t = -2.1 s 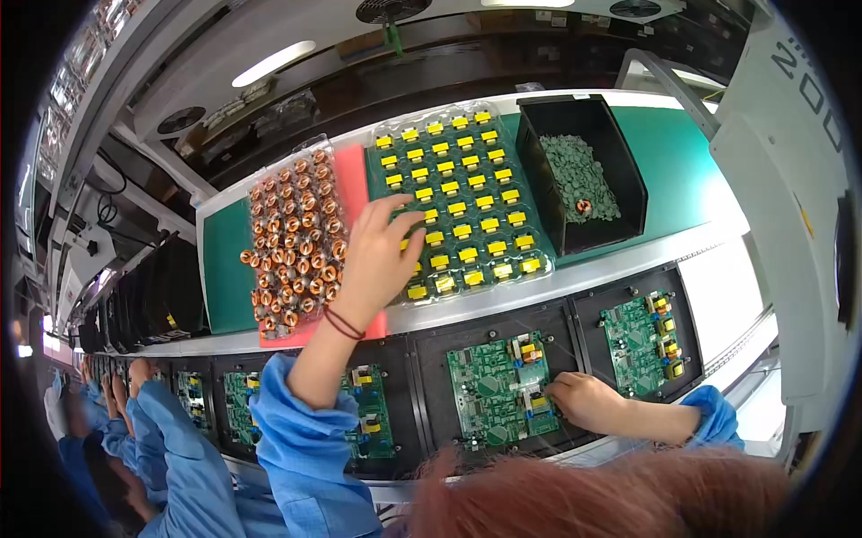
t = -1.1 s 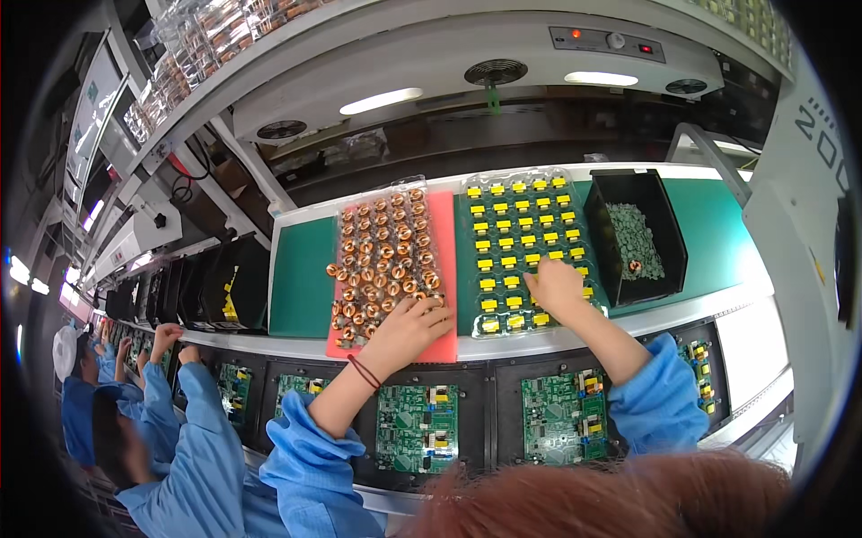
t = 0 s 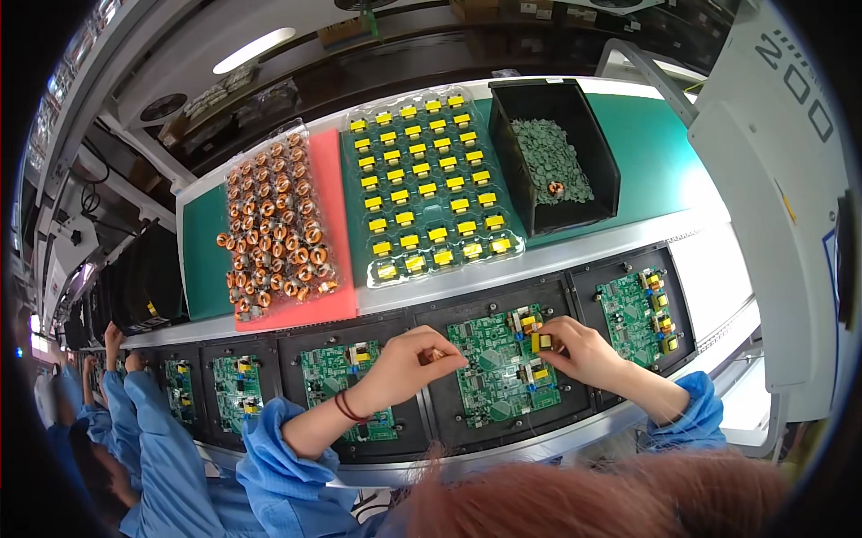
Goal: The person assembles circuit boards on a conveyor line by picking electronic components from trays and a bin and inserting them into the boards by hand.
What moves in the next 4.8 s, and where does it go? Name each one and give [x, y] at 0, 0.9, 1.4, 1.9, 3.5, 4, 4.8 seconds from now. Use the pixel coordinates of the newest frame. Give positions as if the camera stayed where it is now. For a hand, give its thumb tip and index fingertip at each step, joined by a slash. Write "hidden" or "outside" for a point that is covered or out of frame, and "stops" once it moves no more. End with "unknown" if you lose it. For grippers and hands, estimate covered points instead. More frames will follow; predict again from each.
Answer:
yellow transformer: [541, 343] [576, 338] stops
yellow transformer: [494, 221] [494, 221] [494, 221] [494, 221] [613, 314] [605, 374] [632, 361]
copper wire coil: [434, 355] [557, 372] [563, 374] [562, 369] [610, 343] stops
left hand: [456, 363]/[455, 358] [551, 388]/[557, 373] [564, 380]/[556, 377] [562, 384]/[563, 374] [296, 310]/[286, 302] [312, 297]/[303, 291] [306, 302]/[292, 295]
right hand: [544, 355]/[543, 335] [545, 191]/[545, 181] [540, 198]/[537, 193] [533, 192]/[529, 187] [618, 309]/[607, 289] [614, 389]/[607, 371] [644, 370]/[634, 352]

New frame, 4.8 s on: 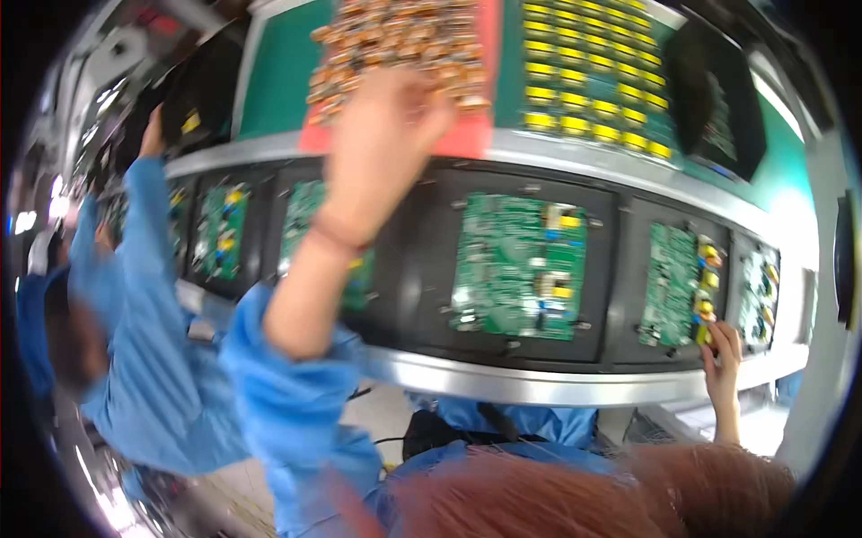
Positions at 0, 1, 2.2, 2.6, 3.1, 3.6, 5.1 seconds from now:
yellow transformer: [704, 335] [728, 327] [759, 349] [746, 332] [751, 339] [831, 296] [831, 296]
copper wire coil: [434, 97] [508, 268] [484, 298] [505, 309] [550, 276] [618, 242] [642, 230]
left hand: [443, 107]/[424, 95] [480, 248]/[474, 240] [463, 270]/[460, 267] [475, 288]/[474, 282] [527, 276]/[530, 262] [591, 254]/[596, 242] [618, 254]/[622, 243]
right hand: [708, 351]/[710, 326] [701, 347]/[706, 328] [691, 340]/[695, 324] [701, 349]/[705, 332] [723, 345]/[728, 319] [678, 116]/[674, 107] [680, 96]/[677, 88]

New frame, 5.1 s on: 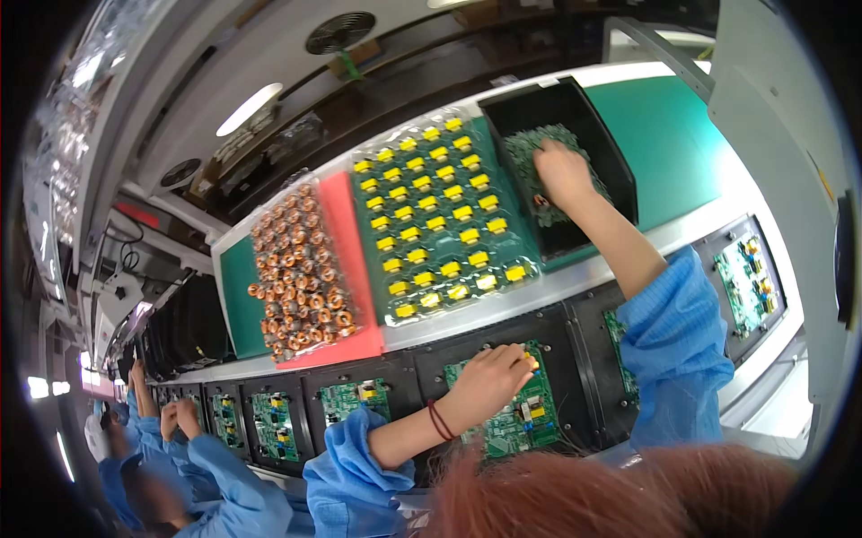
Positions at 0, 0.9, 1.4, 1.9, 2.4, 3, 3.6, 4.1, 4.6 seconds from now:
yellow transformer: [458, 292] [459, 292] [459, 291] [562, 385] [574, 374] [580, 374] [616, 365] stops
copper wire coil: [528, 359] [559, 358] stops
left hand: [531, 375]/[531, 365] [459, 300]/[465, 299] [455, 305]/[466, 300] [557, 399]/[561, 380] [566, 390]/[565, 372] [569, 391]/[573, 367] [353, 338]/[354, 326] [351, 334]/[347, 329] [341, 338]/[338, 323]
right hand: [549, 168]/[543, 161] [562, 352]/[555, 343] [564, 355]/[560, 346] [581, 263]/[572, 250] [569, 186]/[567, 173] [574, 183]/[572, 178] [581, 177]/[583, 170] [623, 381]/[622, 370] [623, 384]/[625, 378]

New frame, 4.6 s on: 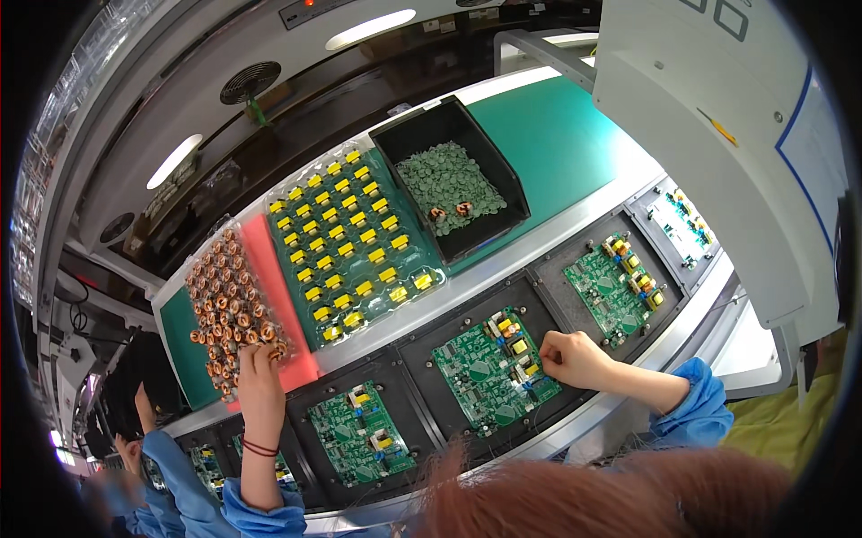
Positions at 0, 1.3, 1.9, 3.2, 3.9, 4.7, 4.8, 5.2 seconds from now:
yellow transformer: [388, 274] [388, 274] [388, 275] [578, 372] [573, 367] [553, 359] stops
copper wire coil: [264, 350] [571, 342] hidden [533, 351] stops
copper wire coil: hidden hidden hidden [288, 355] [319, 390] [427, 374] [429, 374] [435, 370]
left hand: [277, 365]/[272, 352] [554, 368]/[546, 368] [505, 393]/[510, 372] [289, 363]/[282, 352] [324, 397]/[316, 382] [426, 385]/[422, 373] [427, 383]/[423, 373] [435, 379]/[432, 371]
right hand: [546, 363]/[547, 357] [549, 337]/[543, 326] [386, 281]/[403, 274] [595, 377]/[589, 359] [600, 367]/[589, 352] [465, 228]/[458, 219] [452, 216]/[447, 207] [448, 220]/[443, 211]

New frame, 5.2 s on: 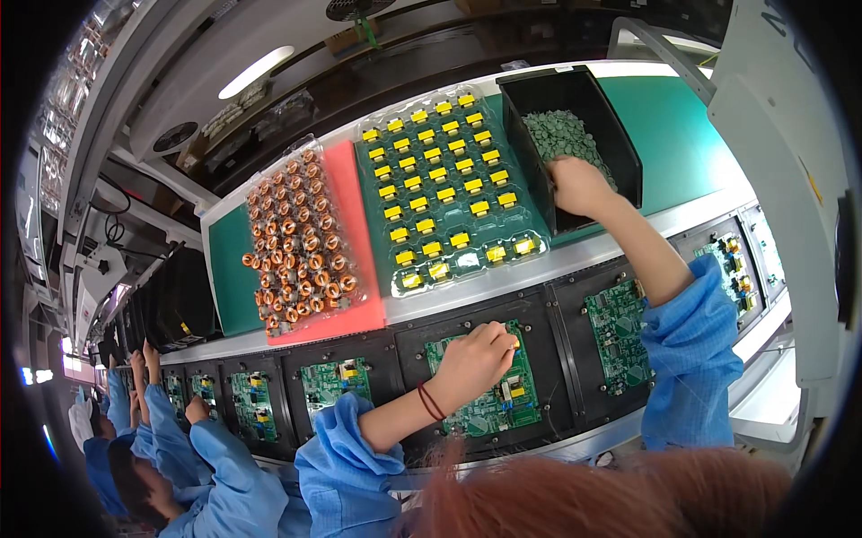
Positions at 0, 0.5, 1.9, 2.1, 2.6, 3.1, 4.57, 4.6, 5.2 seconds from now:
yellow transformer: [459, 239] [459, 239] hidden hidden [469, 238] [517, 303] [594, 329] stops
copper wire coil: [513, 343] [521, 341] [587, 314] stops
left hand: [513, 353]/[512, 343] [522, 350]/[519, 343] [456, 251]/[473, 237] [460, 243]/[470, 238] [451, 243]/[462, 231] [511, 319]/[509, 285] [488, 349]/[487, 330] [462, 342]/[461, 324] [338, 312]/[341, 301]
right hand: [555, 188]/[550, 177] [556, 165]/[555, 149] [559, 326]/[553, 314] [556, 328]/[551, 319] [562, 328]/[559, 319] [567, 320]/[564, 314] [579, 164]/[576, 159] [579, 163]/[577, 158] [622, 356]/[620, 341]

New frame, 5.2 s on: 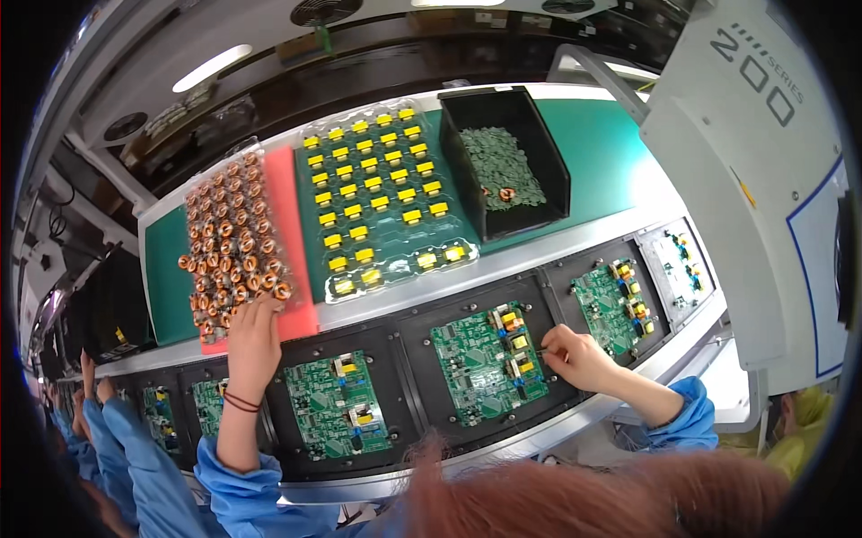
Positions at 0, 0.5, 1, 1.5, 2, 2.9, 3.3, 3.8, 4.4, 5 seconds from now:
yellow transformer: [427, 260] [427, 260] [427, 260] [427, 260] [427, 260] [433, 238] [572, 299] [575, 368] [578, 359] [588, 361]
copper wire coil: [265, 299] [261, 301] [362, 337] [552, 365] [557, 358] [569, 355] [581, 347] stops
left hand: [271, 320]/[274, 309] [259, 317]/[257, 305] [360, 340]/[352, 317] [543, 375]/[541, 367] [548, 370]/[547, 365] [551, 368]/[556, 358] [529, 362]/[540, 341] [258, 300]/[256, 287] [270, 319]/[273, 305] [264, 316]/[263, 310]
right hand: [547, 357]/[545, 344] [542, 359]/[544, 353] [542, 360]/[541, 357] [556, 327]/[550, 318] [502, 288]/[499, 284] [430, 258]/[444, 249] [577, 317]/[570, 294] [581, 384]/[576, 366] [588, 374]/[578, 358] [595, 377]/[586, 363]

